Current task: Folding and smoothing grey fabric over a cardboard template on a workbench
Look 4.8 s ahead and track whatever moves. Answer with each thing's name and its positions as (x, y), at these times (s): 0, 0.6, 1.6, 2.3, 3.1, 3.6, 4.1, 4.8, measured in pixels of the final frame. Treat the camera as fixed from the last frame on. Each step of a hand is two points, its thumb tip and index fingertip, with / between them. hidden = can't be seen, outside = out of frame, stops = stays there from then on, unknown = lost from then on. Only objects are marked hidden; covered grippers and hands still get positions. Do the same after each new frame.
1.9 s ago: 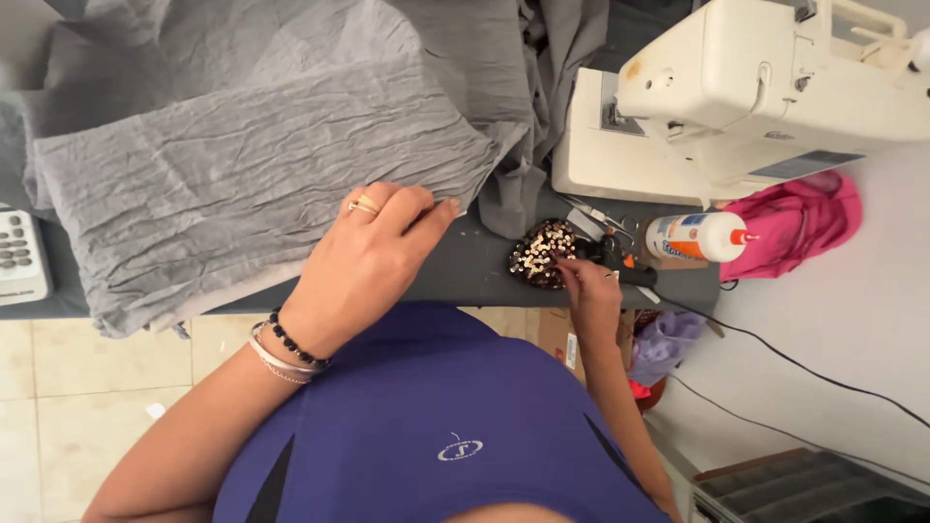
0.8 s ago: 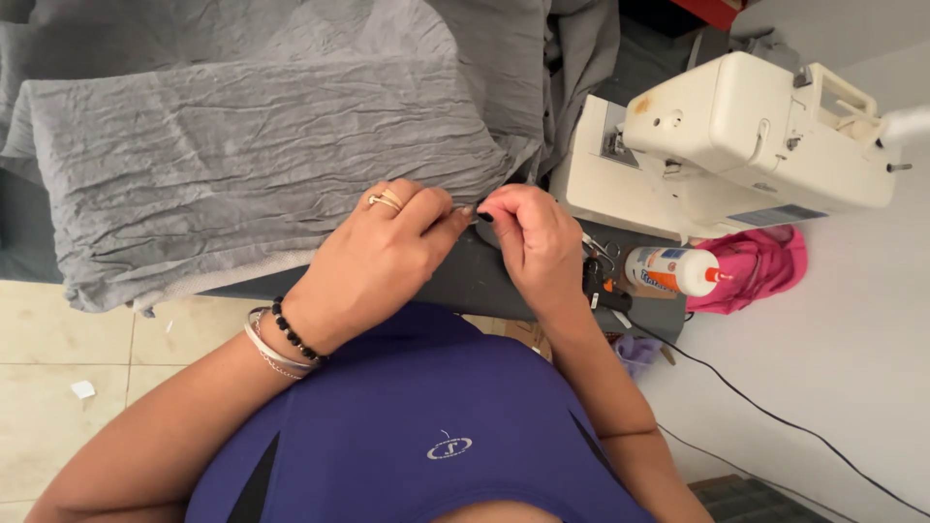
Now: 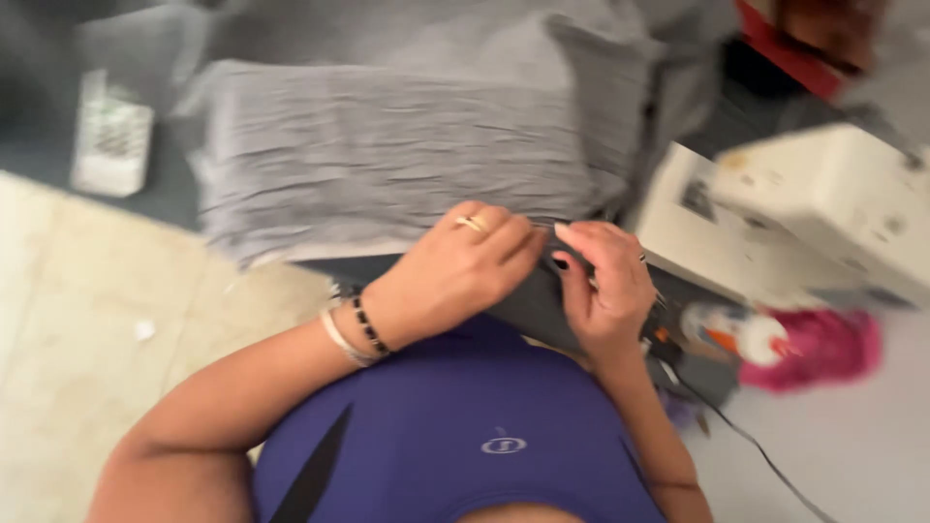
grey crinkled fabric: (400, 145) (373, 141) (283, 134) (278, 135) (284, 142) (258, 152) (330, 146) (351, 145)
left hand: (525, 252)/(525, 245) (242, 238)/(265, 234) (180, 243)/(200, 249) (196, 268)/(213, 255) (192, 257)/(219, 246) (187, 267)/(209, 257) (213, 274)/(229, 270) (219, 254)/(237, 259)
right hand: (547, 248)/(557, 223) (436, 242)/(439, 223) (328, 228)/(313, 223) (278, 248)/(270, 243) (237, 39)/(242, 44) (213, 75)/(224, 71) (354, 261)/(349, 251) (428, 247)/(436, 246)

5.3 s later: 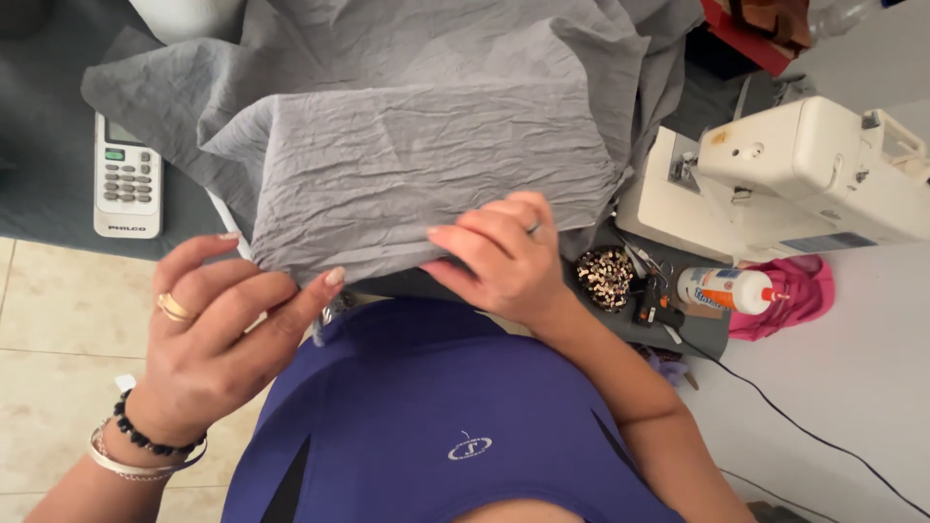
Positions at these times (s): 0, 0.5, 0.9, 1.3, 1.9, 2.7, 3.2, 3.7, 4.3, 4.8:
left hand: (313, 278)/(333, 282) (316, 271)/(332, 272) (304, 274)/(327, 278) (301, 283)/(324, 279) (300, 278)/(327, 275) (287, 271)/(309, 264) (308, 271)/(333, 271) (285, 272)/(326, 266) (295, 272)/(327, 266) (288, 310)/(308, 279)
right hand: (423, 257)/(439, 235) (529, 222)/(529, 225) (524, 227)/(521, 229) (523, 238)/(518, 231) (547, 254)/(562, 238) (609, 283)/(612, 275) (634, 285)/(633, 283) (524, 226)/(530, 225) (507, 236)/(507, 239) (658, 286)/(654, 272)

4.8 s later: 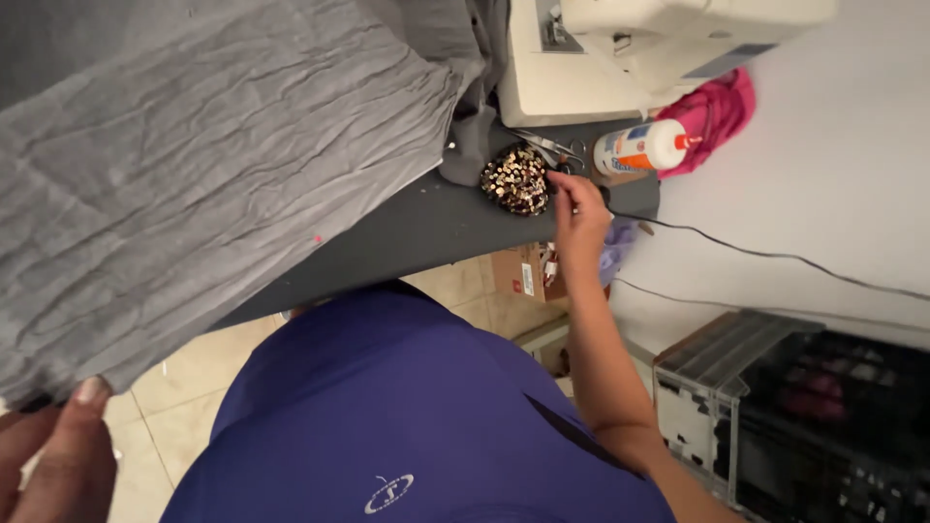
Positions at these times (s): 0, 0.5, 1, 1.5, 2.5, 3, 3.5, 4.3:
grey crinkled fabric: (211, 167) (204, 172) (62, 259) outside outside outside outside outside
left hand: (100, 431)/(97, 392) (44, 400)/(42, 466) (32, 460)/(61, 430) (33, 440)/(54, 428) (36, 436)/(71, 417) (46, 432)/(75, 414) (58, 429)/(77, 414) (52, 427)/(79, 409)
right hand: (560, 189)/(550, 175) (514, 185)/(510, 177) (524, 183)/(520, 174) (531, 182)/(536, 179) (148, 388)/(153, 390) (152, 387)/(136, 396) (138, 397)/(147, 382) (132, 387)/(147, 370)

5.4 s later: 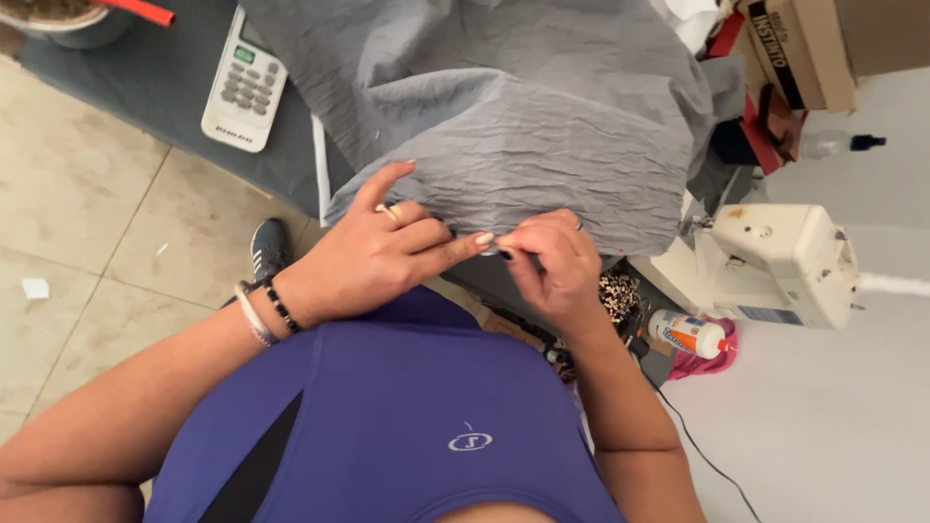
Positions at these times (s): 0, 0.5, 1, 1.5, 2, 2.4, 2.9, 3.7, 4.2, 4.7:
grey crinkled fabric: (523, 145) (567, 147) (635, 145) (623, 187) (752, 258) (748, 259) (739, 251) (738, 234) (709, 226) (703, 219)
cardboard box template: hidden hidden hidden (450, 202) (529, 232) (573, 296) stops
left hand: (439, 227)/(486, 232) (448, 254)/(477, 244) (538, 203)/(572, 212) (723, 343)/(757, 349) (723, 331)/(727, 337) (735, 324)/(743, 313) (694, 304)/(700, 292) (695, 262)/(664, 247) (677, 165)/(607, 174) (700, 64)/(685, 51)
right hand: (508, 245)/(507, 238) (726, 188)/(706, 186) (786, 214)/(689, 190) (601, 275)/(593, 265) (723, 357)/(754, 341) (739, 348)/(734, 345) (725, 340)/(731, 337) (731, 317)/(730, 304) (697, 303)/(701, 294) (678, 311)/(688, 299)

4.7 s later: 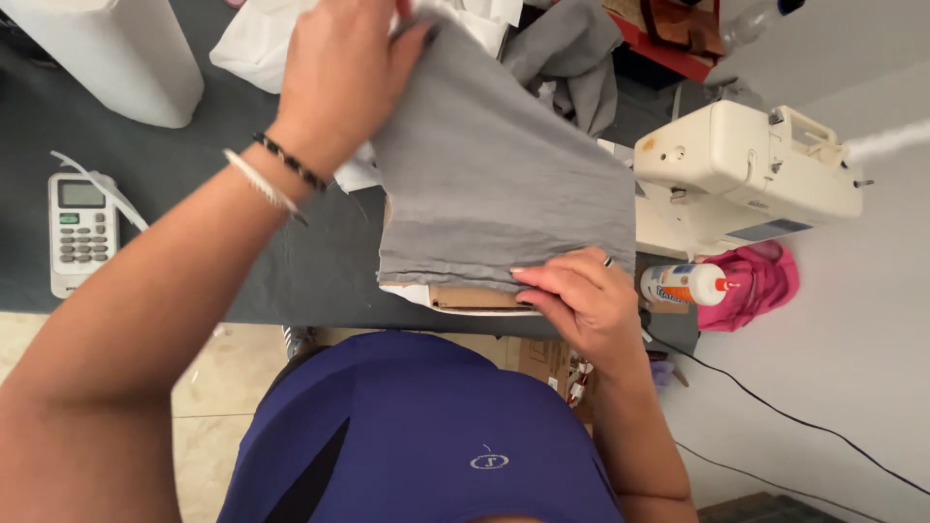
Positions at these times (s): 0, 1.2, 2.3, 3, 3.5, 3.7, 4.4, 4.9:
grey crinkled fabric: (501, 182) (519, 201) (514, 203) (512, 194) (515, 197) (513, 194) (506, 189) (503, 197)
left hand: (420, 27)/(394, 23) (464, 288)/(474, 282) (455, 284)/(454, 286) (443, 298)/(443, 273) (423, 92)/(388, 120) (415, 82)/(386, 117) (426, 79)/(406, 119) (415, 108)/(409, 122)
right hand: (519, 290)/(520, 274) (558, 281)/(533, 287) (587, 290)/(575, 284) (527, 272)/(526, 275) (517, 293)/(514, 284) (510, 288)/(517, 278) (477, 247)/(467, 232) (441, 276)/(430, 282)

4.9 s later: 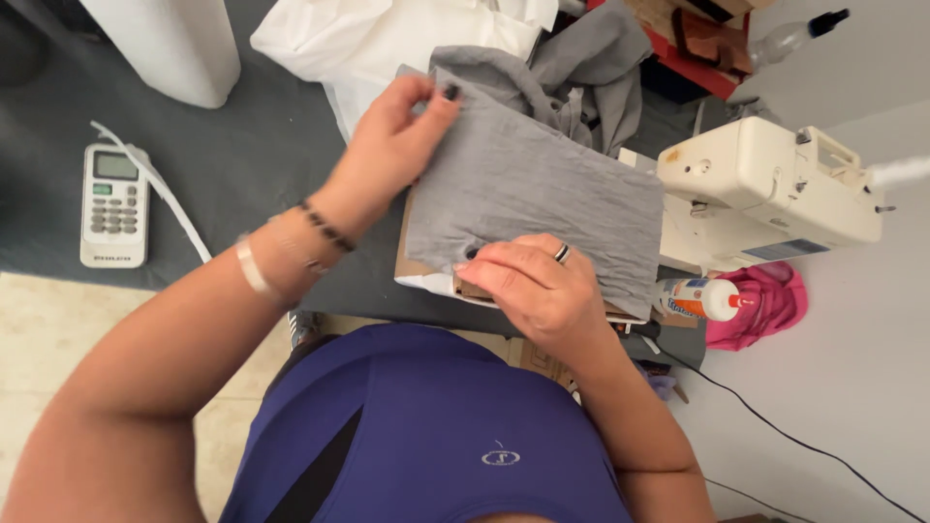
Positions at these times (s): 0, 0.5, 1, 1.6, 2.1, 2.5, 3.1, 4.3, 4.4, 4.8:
grey crinkled fabric: (538, 189) (526, 182) (525, 187) (532, 198) (526, 203) (521, 205) (535, 196) (547, 196) stops
left hand: (456, 96)/(447, 110) (411, 230)/(389, 216) (432, 271)/(429, 250) (434, 290)/(439, 248) (419, 295)/(415, 237) (410, 290)/(410, 232) (423, 258)/(422, 226) (518, 269)/(510, 282) (534, 269)/(524, 277) (496, 284)/(507, 281)
right hand: (472, 262)/(462, 267) (462, 271)/(461, 268) (524, 277)/(519, 270) (505, 308)/(536, 267) (618, 292)/(605, 293) (607, 305)/(602, 307) (576, 281)/(561, 280) (564, 279)/(560, 271) (548, 293)/(555, 266) (525, 287)/(533, 284)

